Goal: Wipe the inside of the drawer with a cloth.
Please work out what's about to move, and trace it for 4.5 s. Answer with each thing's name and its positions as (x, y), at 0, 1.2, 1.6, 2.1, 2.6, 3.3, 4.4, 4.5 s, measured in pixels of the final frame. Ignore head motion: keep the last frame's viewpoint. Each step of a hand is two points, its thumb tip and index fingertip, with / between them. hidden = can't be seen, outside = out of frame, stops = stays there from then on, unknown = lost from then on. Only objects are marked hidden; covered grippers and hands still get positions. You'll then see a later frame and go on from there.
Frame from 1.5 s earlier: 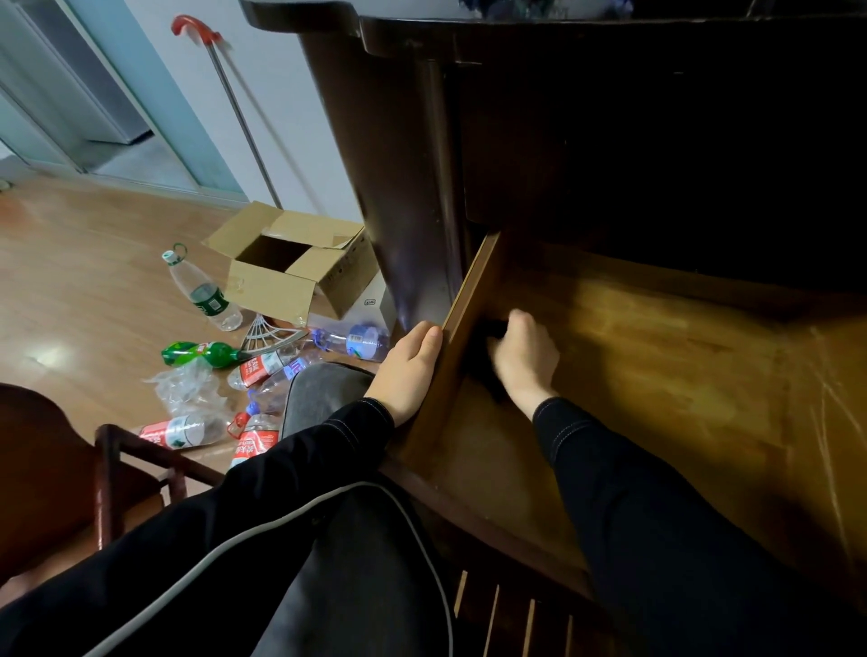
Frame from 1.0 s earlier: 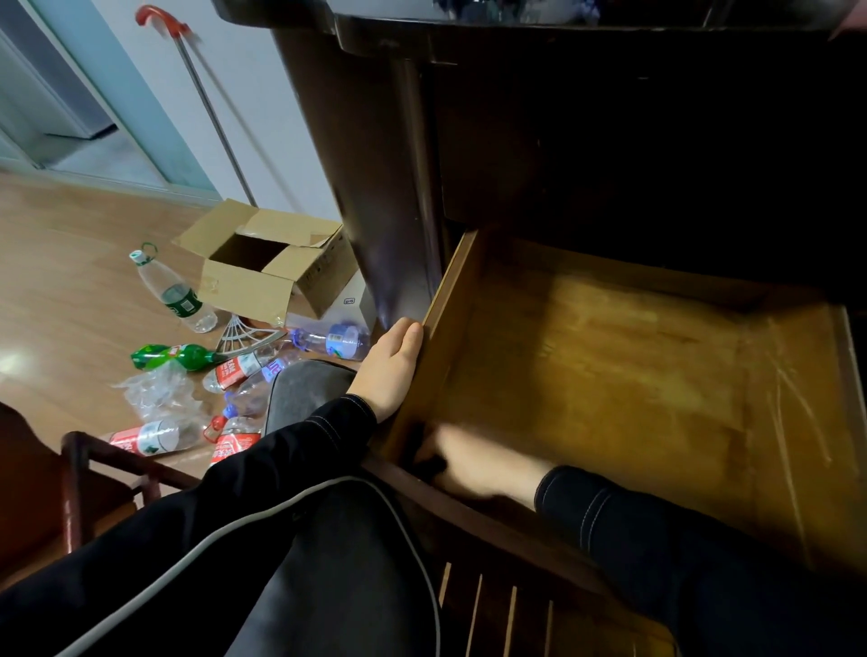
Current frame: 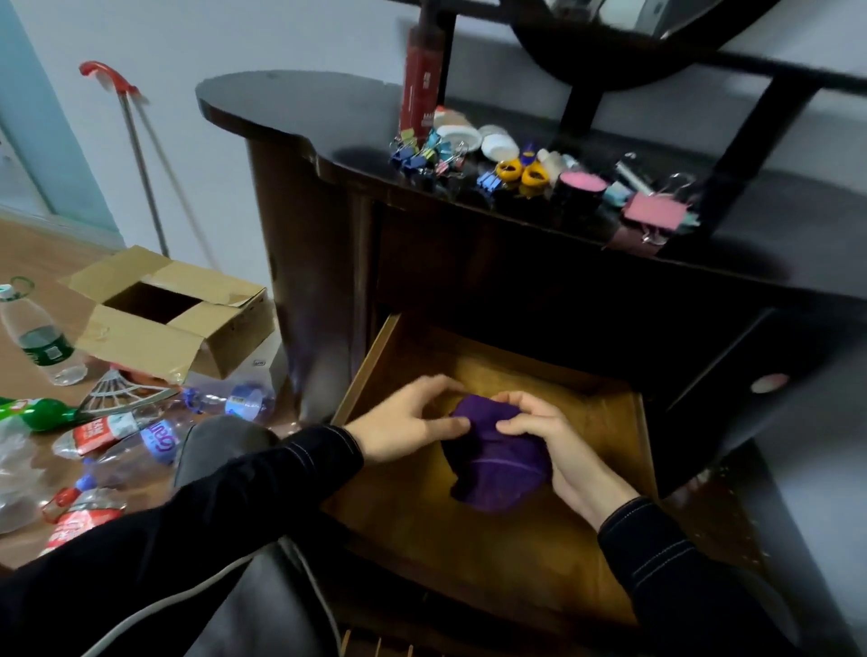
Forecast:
purple cloth: (496, 454) (579, 416) (596, 409) (579, 405) (596, 400) (591, 417) (601, 420) (590, 433)
left hand: (468, 420)/(468, 398) (579, 394)/(570, 384) (582, 408)/(594, 402) (575, 423)/(586, 398) (581, 402)/(588, 395) (584, 414)/(604, 399) (599, 422)/(616, 401) (590, 435)/(610, 410)
right hand: (495, 428)/(485, 405) (629, 415)/(632, 395) (630, 417)/(632, 395) (628, 416)/(632, 395) (629, 416)/(634, 396) (628, 417)/(634, 396) (648, 421)/(647, 410) (647, 421)/(646, 411)

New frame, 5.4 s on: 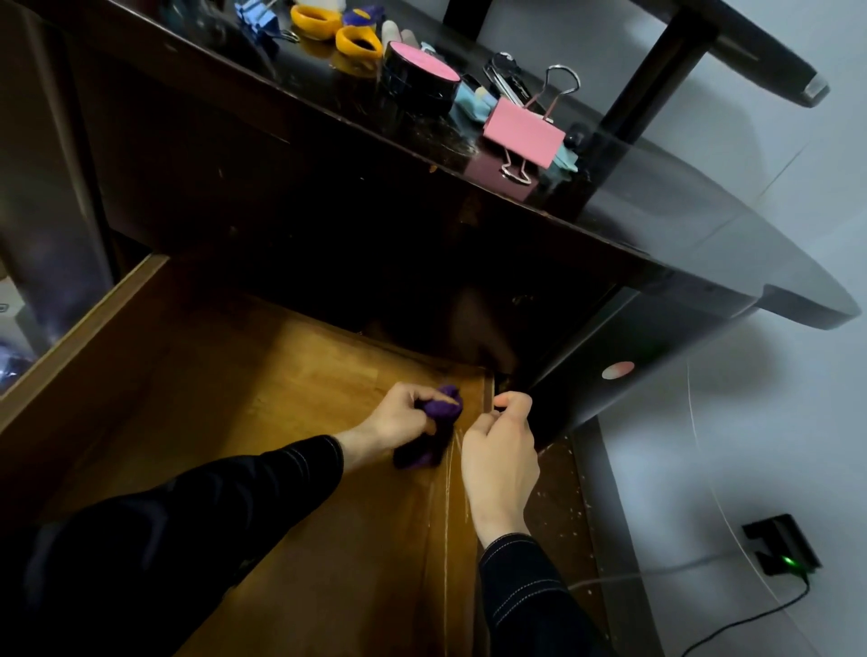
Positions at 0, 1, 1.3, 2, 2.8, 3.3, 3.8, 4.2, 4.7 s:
purple cloth: (432, 427) (448, 410) (431, 439) (434, 442) (436, 425) (443, 415) (434, 449) (422, 453) (431, 461)
left hand: (432, 429)/(460, 405) (450, 409)/(472, 386) (428, 441)/(445, 422) (432, 448)/(446, 431) (417, 430)/(439, 425) (424, 414)/(442, 407) (416, 466)/(437, 446) (410, 458)/(430, 437) (417, 469)/(449, 460)
right hand: (491, 414)/(496, 404) (500, 410)/(498, 398) (501, 405)/(492, 401) (503, 405)/(491, 404) (501, 405)/(493, 401) (500, 406)/(490, 403) (500, 405)/(488, 407) (498, 441)/(478, 440) (496, 442)/(473, 454)

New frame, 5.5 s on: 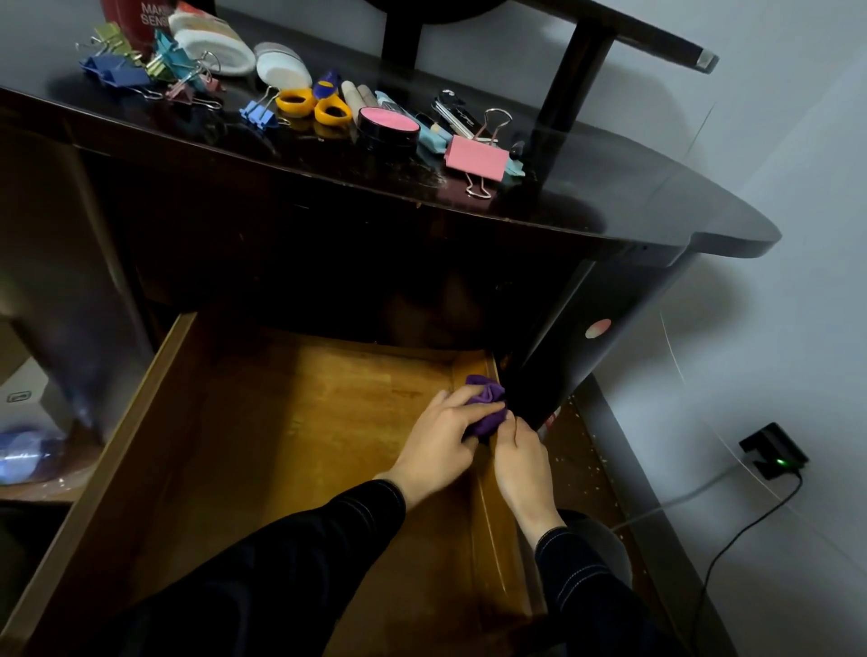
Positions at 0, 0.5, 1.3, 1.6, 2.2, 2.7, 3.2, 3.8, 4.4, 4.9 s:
purple cloth: (485, 406) (466, 433) (452, 455) (455, 447) (453, 456) (468, 455) (472, 439) (469, 454) (471, 451) (480, 455)
left hand: (467, 433)/(499, 396) (465, 446)/(482, 412) (443, 456)/(466, 434) (449, 444)/(455, 423) (450, 453)/(468, 438) (477, 439)/(480, 427) (465, 451)/(487, 442) (469, 477)/(487, 469) (470, 467)/(489, 456) (472, 474)/(497, 468)
right hand: (508, 414)/(489, 420) (509, 410)/(494, 416) (510, 411)/(491, 424) (509, 411)/(492, 420) (508, 411)/(492, 426) (512, 412)/(500, 411) (513, 411)/(499, 413) (517, 413)/(498, 424) (525, 409)/(506, 420) (527, 408)/(501, 422)

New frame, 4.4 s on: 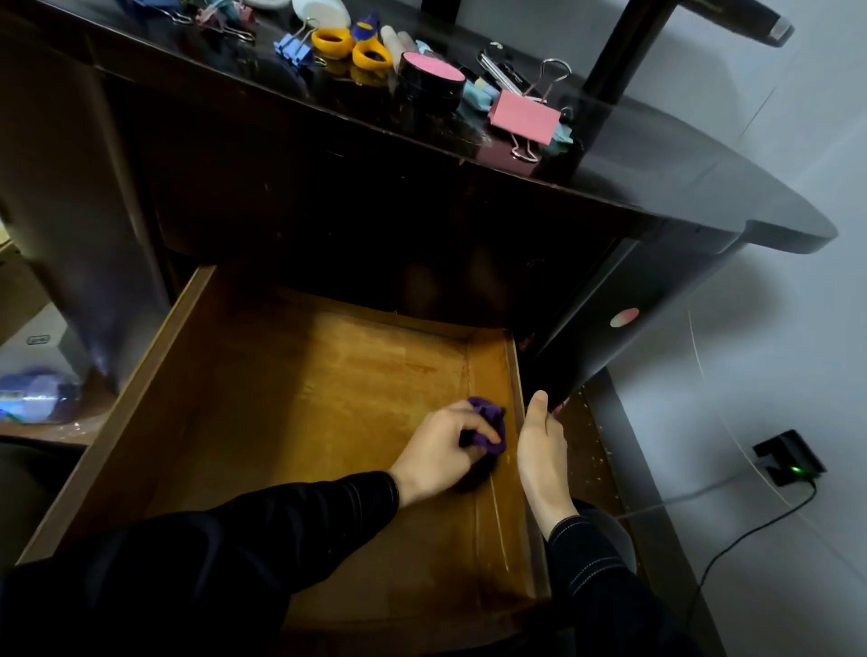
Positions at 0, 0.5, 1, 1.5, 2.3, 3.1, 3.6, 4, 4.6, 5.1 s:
purple cloth: (484, 431) (493, 435) (474, 443) (476, 489) (473, 510) (485, 500) (478, 486) (461, 451) (456, 556) (470, 540)
left hand: (482, 447)/(502, 437) (483, 453)/(510, 450) (472, 451)/(487, 442) (466, 498)/(493, 497) (464, 511)/(488, 513) (487, 497)/(508, 493) (471, 483)/(499, 485) (447, 450)/(474, 441) (473, 570)/(477, 551) (485, 542)/(489, 528)
right hand: (543, 394)/(521, 403) (545, 393)/(516, 405) (530, 432)/(506, 433) (532, 439)/(499, 449) (532, 440)/(499, 449) (532, 442)/(499, 454) (533, 441)/(501, 456) (532, 440)/(498, 452) (532, 440)/(501, 453) (531, 440)/(506, 443)

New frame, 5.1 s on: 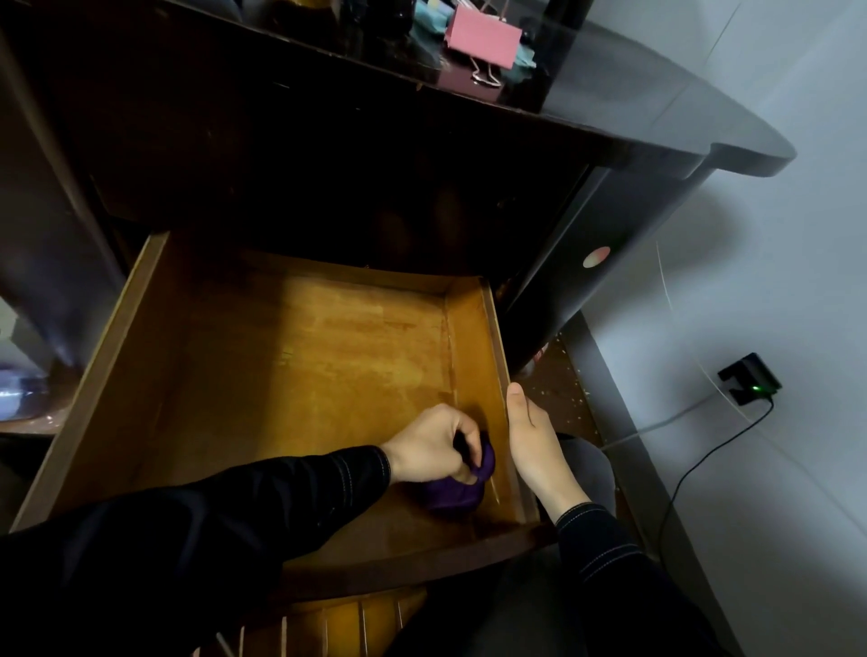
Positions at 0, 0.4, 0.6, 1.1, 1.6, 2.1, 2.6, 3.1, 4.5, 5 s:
purple cloth: (461, 480) (463, 490) (470, 481) (470, 487) (481, 493) (493, 493) (499, 496) (509, 495) (450, 465) (456, 394)
left hand: (475, 479)/(478, 467) (469, 495)/(474, 484) (479, 487)/(484, 477) (484, 489)/(485, 478) (482, 515)/(491, 507) (500, 519)/(513, 511) (501, 522)/(516, 518) (505, 520)/(524, 521) (437, 439)/(468, 440) (453, 407)/(435, 389)
right hand: (513, 382)/(489, 388) (514, 383)/(486, 387) (513, 382)/(487, 389) (512, 389)/(493, 393) (516, 404)/(491, 412) (543, 402)/(513, 422) (543, 401)/(513, 423) (542, 402)/(513, 431) (543, 402)/(516, 420) (544, 405)/(516, 421)

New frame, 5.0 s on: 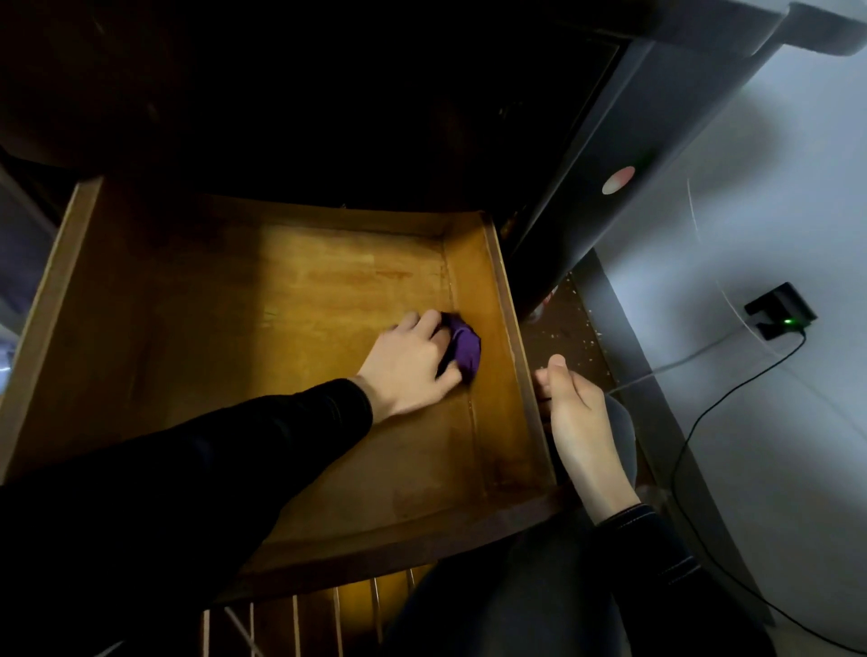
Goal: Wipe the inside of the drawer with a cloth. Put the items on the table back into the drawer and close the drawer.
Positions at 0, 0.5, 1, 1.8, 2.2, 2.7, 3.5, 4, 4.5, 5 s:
purple cloth: (459, 348) (468, 465) (455, 342) (484, 437) (468, 371) (484, 333) outside outside stops
left hand: (457, 363)/(437, 343) (460, 479)/(466, 456) (441, 352)/(443, 340) (503, 409)/(489, 423) (481, 352)/(479, 354) (442, 285)/(451, 232) outside outside outside outside
right hand: (559, 356)/(527, 374) (554, 355)/(526, 384) (554, 350)/(521, 372) (556, 352)/(523, 378) (537, 349)/(528, 342) (496, 300)/(503, 241) outside outside outside outside

